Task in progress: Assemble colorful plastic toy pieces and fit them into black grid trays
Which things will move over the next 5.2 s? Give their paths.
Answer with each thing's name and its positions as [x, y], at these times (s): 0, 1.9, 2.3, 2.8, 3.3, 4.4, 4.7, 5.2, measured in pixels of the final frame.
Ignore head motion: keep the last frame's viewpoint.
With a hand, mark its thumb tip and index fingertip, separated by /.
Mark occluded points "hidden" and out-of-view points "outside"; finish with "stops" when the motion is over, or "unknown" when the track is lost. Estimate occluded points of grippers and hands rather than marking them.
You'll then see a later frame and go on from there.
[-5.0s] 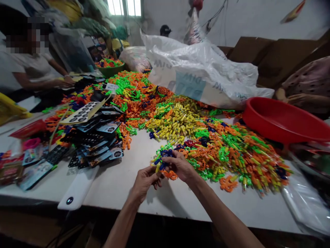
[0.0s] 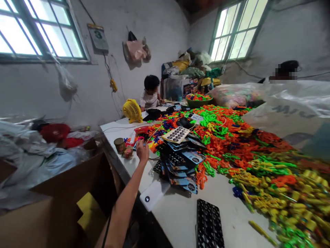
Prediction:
black grid tray with blue card: [138, 145] [183, 174] outside outside outside outside outside outside
green toy figure pen: hidden hidden hidden outside outside [266, 223] [262, 234] [263, 224]
left hand: [146, 146]/[144, 141] [178, 169]/[173, 161] outside [235, 232]/[233, 220] outside/[252, 236] outside/[245, 231] outside/[244, 230] [280, 240]/[263, 216]

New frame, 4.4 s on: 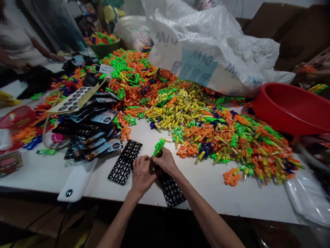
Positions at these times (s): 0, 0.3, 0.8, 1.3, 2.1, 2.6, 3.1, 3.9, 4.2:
black grid tray with blue card: [169, 187] [169, 186] [172, 181] [178, 191] [185, 185] [180, 183] [179, 183] [173, 183] [173, 182]
green toy figure pen: [159, 147] [160, 153] [156, 149] [151, 169] [153, 168] [154, 169] [151, 168] [146, 172] [146, 173]
blue toy figure pen: [205, 149] [205, 149] [208, 147] [179, 153] [158, 159] [157, 162] [155, 160] [150, 165] [150, 165]
orange toy figure pen: hidden hidden hidden hidden [192, 151] [179, 157] [173, 155] [174, 153] [160, 153]
left hand: [157, 168]/[154, 158] [156, 168]/[154, 158] [164, 152]/[159, 142] [159, 165]/[156, 155] [164, 165]/[159, 148] [161, 161]/[161, 154] [160, 160]/[162, 153] [155, 163]/[156, 156] [154, 164]/[156, 157]
right hand: [155, 157]/[158, 155] [156, 157]/[157, 158] [200, 154]/[205, 157] [178, 171]/[176, 162] [153, 167]/[152, 163] [181, 155]/[182, 153] [176, 142]/[170, 143] [164, 166]/[166, 164] [153, 162]/[154, 161]

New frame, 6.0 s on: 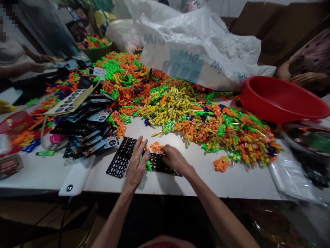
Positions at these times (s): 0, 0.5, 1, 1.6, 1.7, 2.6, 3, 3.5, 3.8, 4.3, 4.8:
black grid tray with blue card: [161, 164] [165, 164] [166, 164] [166, 161] [166, 161] [169, 159] [172, 160] [175, 159] [175, 158] [178, 159] [173, 157]
orange toy figure pen: [146, 147] [148, 149] [144, 142] [146, 141] [147, 141] hidden hidden hidden hidden hidden hidden
green toy figure pen: [148, 165] [150, 166] [145, 155] [145, 154] [146, 154] [146, 150] [155, 153] hidden hidden hidden hidden
orange toy figure pen: [157, 147] [159, 142] [152, 143] [154, 138] [153, 137] [152, 125] hidden hidden hidden hidden hidden
green toy figure pen: hidden [168, 125] [168, 125] [167, 134] [165, 137] [152, 144] [160, 141] [165, 145] [169, 143] [166, 143] hidden
orange toy figure pen: hidden hidden hidden hidden hidden [188, 125] [189, 132] [185, 135] [183, 145] [169, 153] [169, 153]
left hand: [150, 151]/[149, 140] [149, 152]/[150, 140] [151, 153]/[152, 143] [150, 151]/[152, 148] [151, 151]/[153, 147] [149, 151]/[152, 139] [156, 149]/[157, 138] [158, 146]/[162, 138] [159, 146]/[163, 138] [158, 146]/[162, 139] [159, 147]/[161, 137]
right hand: [162, 159]/[159, 157] [152, 157]/[152, 153] [154, 149]/[153, 148] [169, 147]/[169, 143] [167, 150]/[168, 149] [151, 155]/[150, 155] [188, 140]/[190, 136] [177, 151]/[176, 145] [166, 157]/[170, 157] [159, 163]/[160, 163] unknown

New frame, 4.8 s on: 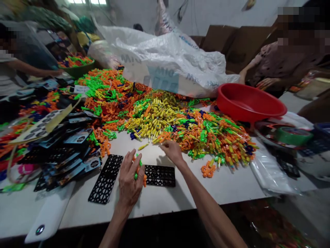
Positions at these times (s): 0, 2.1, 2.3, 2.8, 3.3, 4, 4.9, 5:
green toy figure pen: hidden [161, 138] [149, 151] [143, 162] [132, 158] hidden hidden hidden
blue toy figure pen: hidden [169, 131] [169, 131] [169, 131] [166, 131] [154, 165] hidden hidden
left hand: [143, 167]/[144, 156] [142, 168]/[144, 161] [141, 168]/[144, 161] [142, 167]/[148, 154] [142, 166]/[146, 154] [145, 165]/[147, 153] [148, 174]/[149, 160] [148, 174]/[149, 160]

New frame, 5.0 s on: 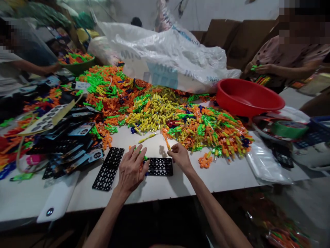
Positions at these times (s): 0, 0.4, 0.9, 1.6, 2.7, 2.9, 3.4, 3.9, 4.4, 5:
black grid tray with blue card: [158, 167] [159, 167] [164, 165] [159, 166] [160, 165] [159, 165] [157, 161] [155, 161] [155, 158] [159, 160]
orange toy figure pen: [166, 137] [154, 151] [151, 161] [150, 165] hidden hidden hidden hidden hidden hidden
orange toy figure pen: hidden hidden hidden [179, 151] [151, 150] [147, 155] [147, 152] hidden hidden hidden
orange toy figure pen: hidden hidden hidden hidden [166, 129] [166, 129] [163, 133] [160, 147] [161, 156] [149, 152]
green toy figure pen: hidden hidden hidden hidden hidden [171, 130] [171, 130] [171, 130] [171, 130] [167, 151]
left hand: [146, 162]/[147, 150] [147, 162]/[148, 149] [151, 163]/[152, 151] [147, 160]/[150, 157] [147, 160]/[150, 155] [147, 160]/[151, 148] [146, 155]/[149, 144] [147, 156]/[150, 147] [147, 156]/[151, 151] [152, 159]/[154, 154]
right hand: [167, 153]/[168, 149] [148, 162]/[151, 162] [146, 166]/[143, 163] [181, 163]/[178, 161] [148, 159]/[150, 159] [148, 160]/[145, 158] [174, 144]/[173, 142] [167, 166]/[166, 163] [152, 169]/[154, 167] [170, 154]/[164, 153]

